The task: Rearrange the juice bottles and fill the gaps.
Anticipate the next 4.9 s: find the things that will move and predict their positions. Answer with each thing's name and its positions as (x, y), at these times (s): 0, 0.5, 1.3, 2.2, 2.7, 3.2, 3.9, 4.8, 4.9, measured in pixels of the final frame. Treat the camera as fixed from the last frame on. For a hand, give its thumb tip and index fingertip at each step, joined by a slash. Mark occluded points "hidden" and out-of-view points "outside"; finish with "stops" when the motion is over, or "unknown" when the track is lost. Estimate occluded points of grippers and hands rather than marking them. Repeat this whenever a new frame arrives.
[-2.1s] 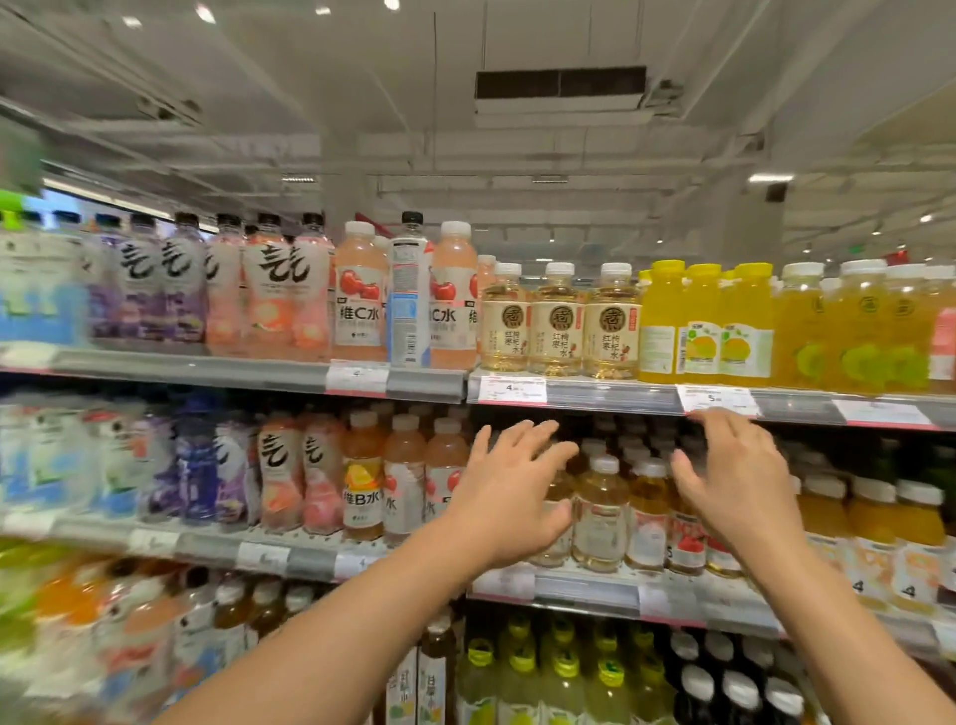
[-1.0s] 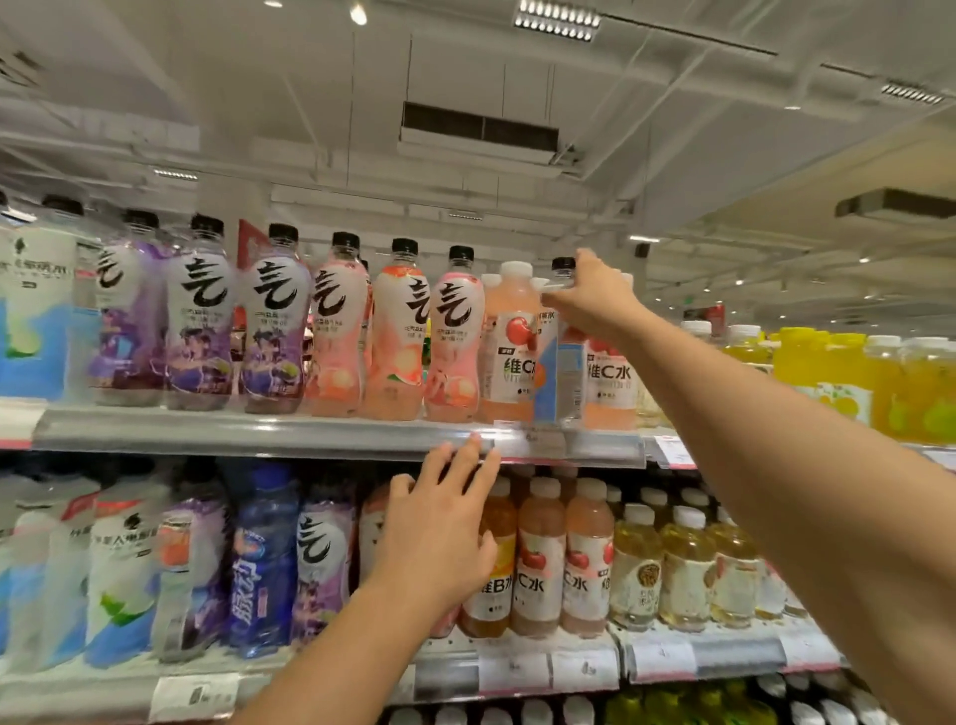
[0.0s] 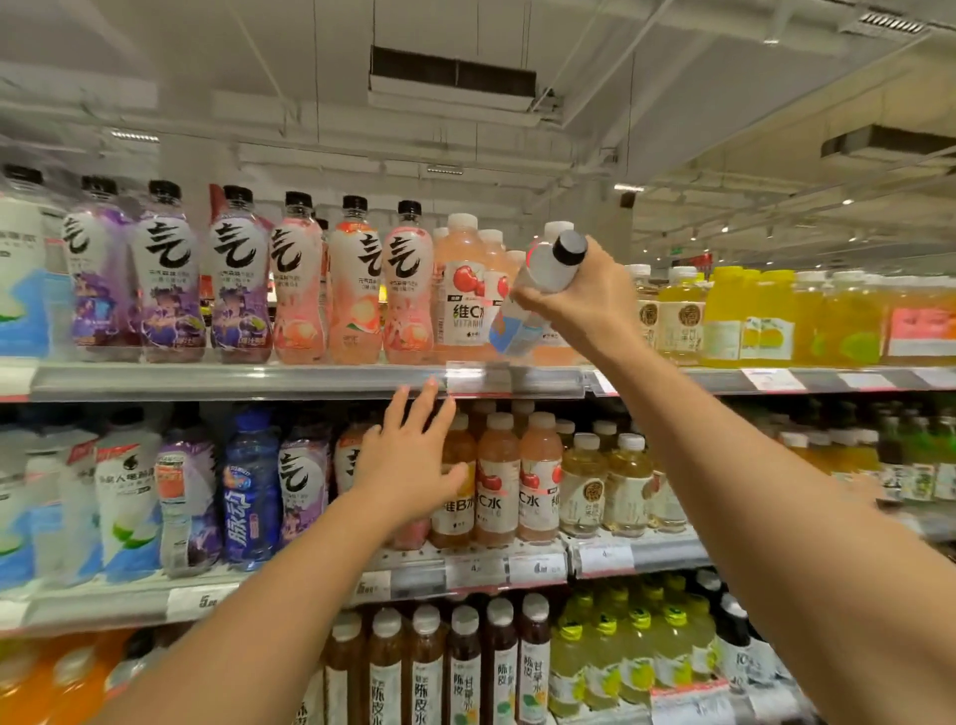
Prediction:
white and blue grapefruit electrolyte bottle: (533, 294) (528, 648) outside outside outside outside (154, 712) (81, 688) (81, 688)
left hand: (466, 460)/(452, 393) outside outside (194, 676)/(203, 650) (185, 709)/(185, 672) outside outside outside/(102, 712) (157, 704)/(145, 682)
right hand: (509, 285)/(550, 266) (552, 629)/(561, 611) outside (266, 724)/(321, 721) (238, 704)/(279, 718) outside/(205, 706) (151, 710)/(200, 660) outside outside

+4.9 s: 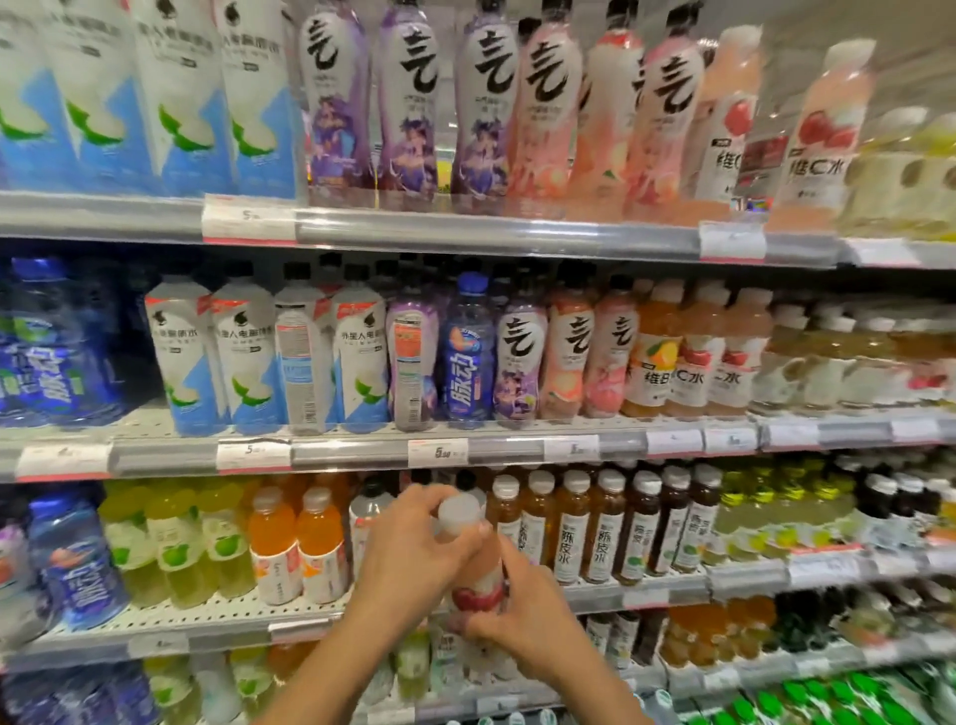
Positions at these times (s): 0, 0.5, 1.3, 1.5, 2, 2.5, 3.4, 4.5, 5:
pink vitamin C drink bottle: (474, 561) (680, 359) (796, 115) (785, 124) (777, 129) (773, 133) (777, 127) stops
blue Mizone bottle: (468, 351) (468, 351) (468, 351) (468, 351) (468, 351) (468, 351) (468, 351) (481, 380) (362, 688)
left hand: (491, 522)/(471, 505) (646, 311)/(629, 269) (588, 344)/(575, 296) (590, 347)/(576, 299) (590, 352)/(575, 313) (598, 333)/(588, 284) (342, 317)/(327, 234) (332, 354)/(337, 301) (167, 696)/(186, 652)
right hand: (449, 622)/(462, 542) (642, 374)/(677, 340) (759, 118)/(823, 89) (742, 134)/(806, 115) (751, 142)/(826, 94) (753, 145)/(784, 152) (481, 327)/(499, 263) (461, 397)/(504, 355) (329, 689)/(387, 622)

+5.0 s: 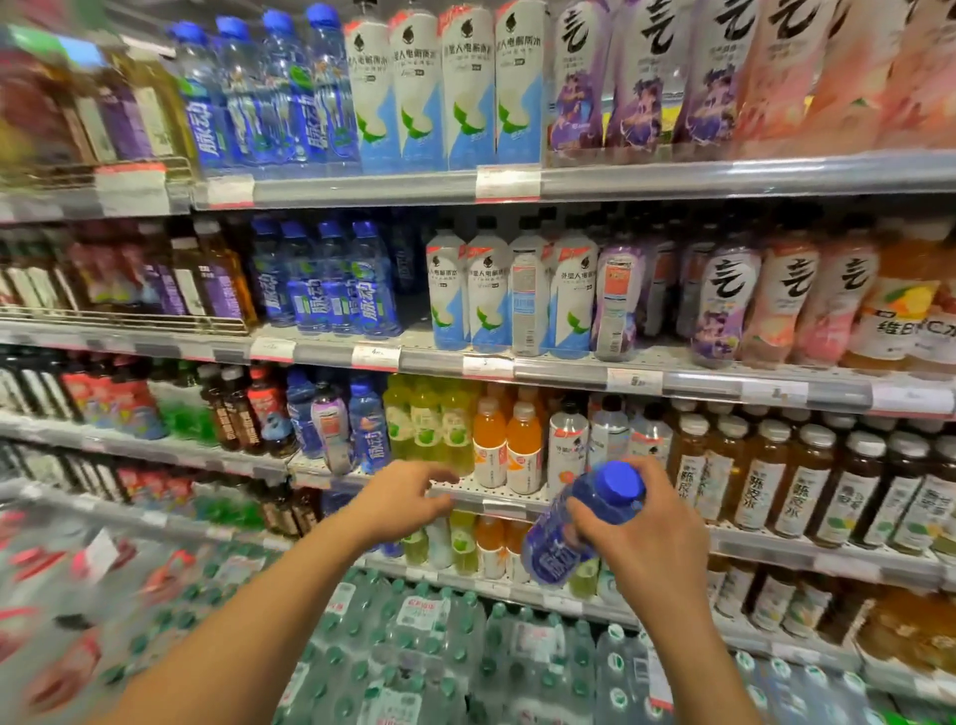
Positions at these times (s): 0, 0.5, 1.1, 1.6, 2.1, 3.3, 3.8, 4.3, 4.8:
blue Mizone bottle: (580, 523) (426, 519) (356, 481) (307, 454) (319, 425) (338, 418) stops
purple sparkling water bottle: (332, 428) (332, 428) (329, 423) (283, 454) (237, 489) (392, 489) (600, 381) (680, 270) (664, 296)
left hand: (455, 499)/(458, 481) (331, 470)/(334, 449) (332, 403)/(321, 389) (278, 434)/(271, 424) (231, 470)/(228, 460) (385, 455)/(387, 451) (553, 320)/(556, 298) (570, 426)/(570, 366) (566, 429)/(569, 367)
right hand: (567, 507)/(607, 475) (419, 511)/(441, 491) (346, 469)/(363, 453) (301, 439)/(316, 423) (305, 405)/(326, 391) (366, 523)/(389, 467) (566, 402)/(595, 373) (653, 286)/(691, 265) (642, 300)/(705, 257)

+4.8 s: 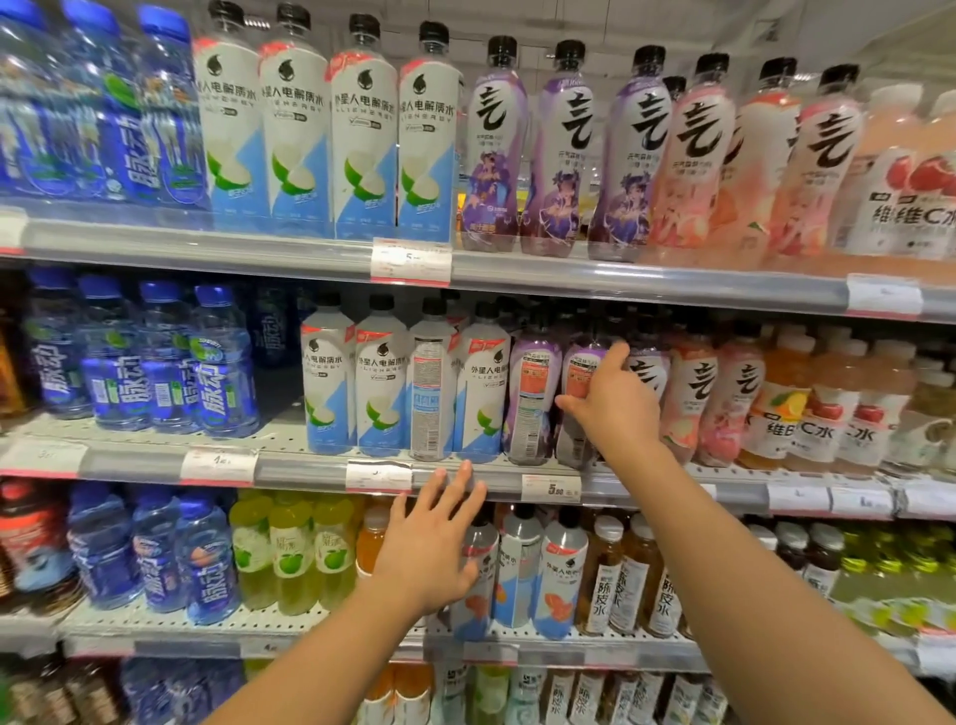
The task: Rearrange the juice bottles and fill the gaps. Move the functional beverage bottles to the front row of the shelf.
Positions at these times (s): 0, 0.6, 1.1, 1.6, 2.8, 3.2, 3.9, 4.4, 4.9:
clear white-capped bottle with orange-marked label: (525, 697) (525, 697) (525, 697) (525, 697) (431, 697) (428, 723) outside outside (274, 703)
clear white-capped bottle: hidden hidden hidden hidden hidden (288, 685) (242, 713) outside outside
left hand: (482, 556)/(484, 475) (481, 558)/(483, 477) (424, 667)/(433, 615) outside/(297, 659) (291, 688)/(301, 641) (269, 708)/(275, 674) (304, 671)/(277, 688) outside/(215, 712) outside
right hand: (561, 396)/(621, 354) (579, 427)/(628, 372) (485, 599)/(487, 590) outside/(445, 675) (431, 719)/(452, 700) (436, 722)/(462, 705) outside outside (272, 722)/(300, 685)

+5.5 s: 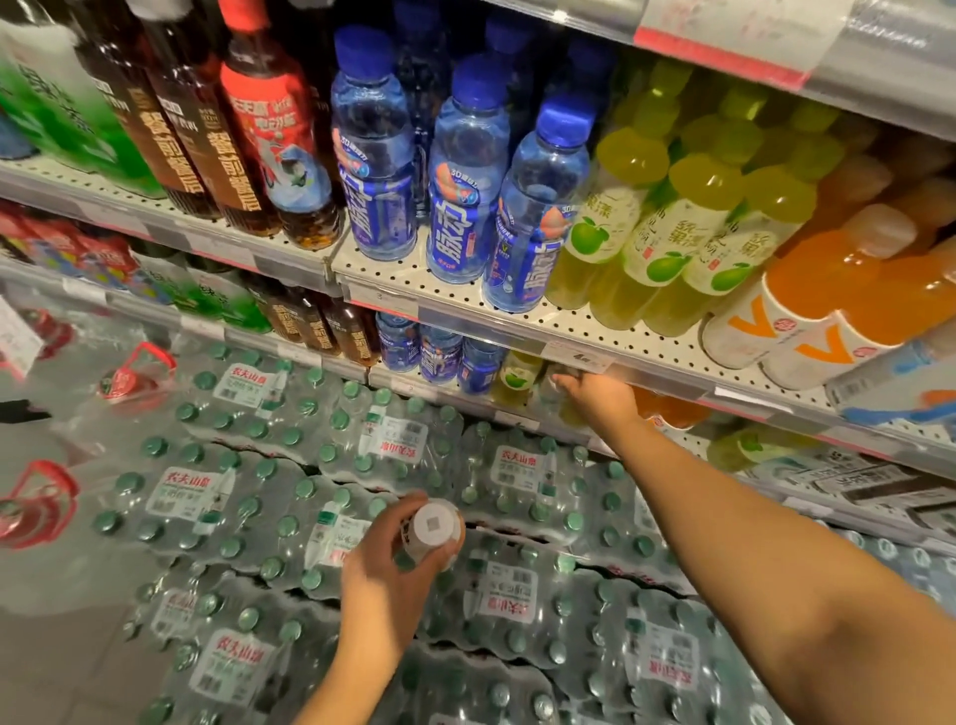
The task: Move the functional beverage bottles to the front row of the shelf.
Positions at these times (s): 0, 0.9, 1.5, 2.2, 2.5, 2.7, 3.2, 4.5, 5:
clear white-capped bottle: (430, 534) (680, 541) (772, 467) (716, 445) (729, 444) (729, 444) (729, 444) (727, 457) (734, 450)
left hand: (451, 553)/(426, 506) (704, 564)/(689, 517) (624, 436)/(626, 363) (615, 445)/(613, 380) (625, 444)/(615, 388) (616, 440)/(615, 398) (563, 512)/(568, 466) (580, 390)/(565, 397) (582, 361)/(556, 356)
right hand: (562, 377)/(573, 387) (644, 572)/(671, 533) (741, 476)/(777, 465) (712, 419)/(734, 425) (712, 467)/(732, 457) (706, 527)/(717, 518) (777, 574)/(789, 560) (727, 483)/(755, 455) (733, 475)/(770, 448)

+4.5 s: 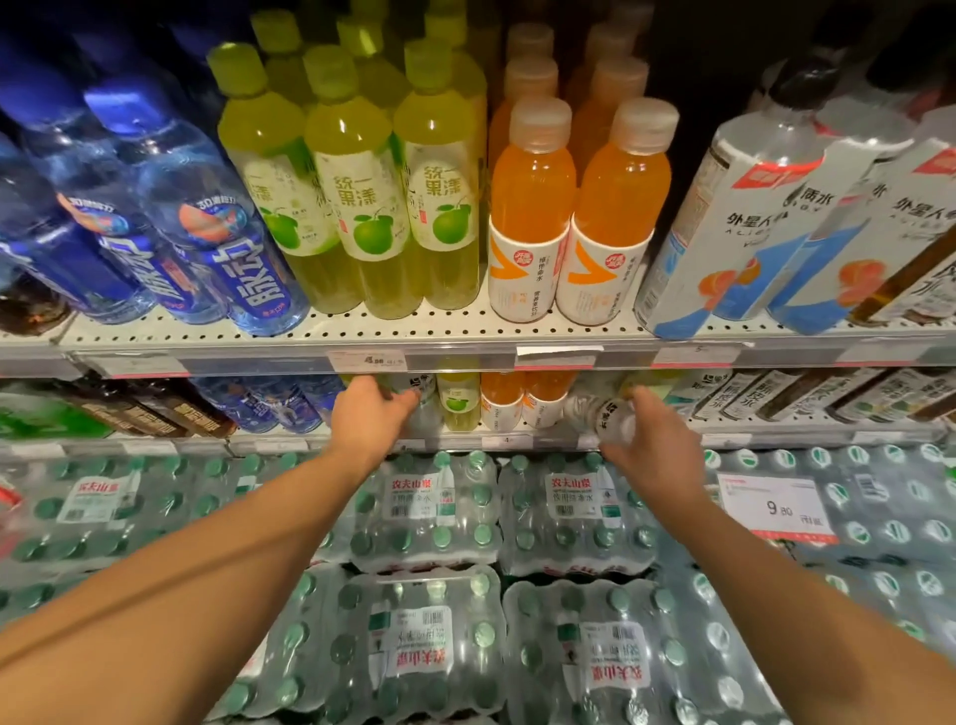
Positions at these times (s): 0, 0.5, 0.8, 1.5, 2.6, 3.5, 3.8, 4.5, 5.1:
clear white-capped bottle with orange-marked label: (415, 395) (421, 399) (416, 396) (379, 447) (281, 500) (263, 530) (330, 514) (645, 418) (640, 397)
green plum juice bottle: (650, 384) (650, 384) (643, 389) (629, 398) (428, 423) (416, 394) stops
left hand: (411, 392)/(400, 405) (417, 361)/(398, 364) (426, 393)/(394, 412) (382, 455)/(364, 423) (283, 505)/(263, 475) (284, 537)/(254, 505) (354, 522)/(327, 490) (436, 427)/(402, 337) (430, 434)/(407, 333)
right hand: (602, 442)/(620, 402) (603, 431)/(629, 391) (594, 385)/(633, 411) (657, 390)/(675, 406) (432, 443)/(439, 407) (391, 392)/(414, 399) (404, 525)/(401, 486) (617, 442)/(658, 419) (624, 387)/(651, 403)

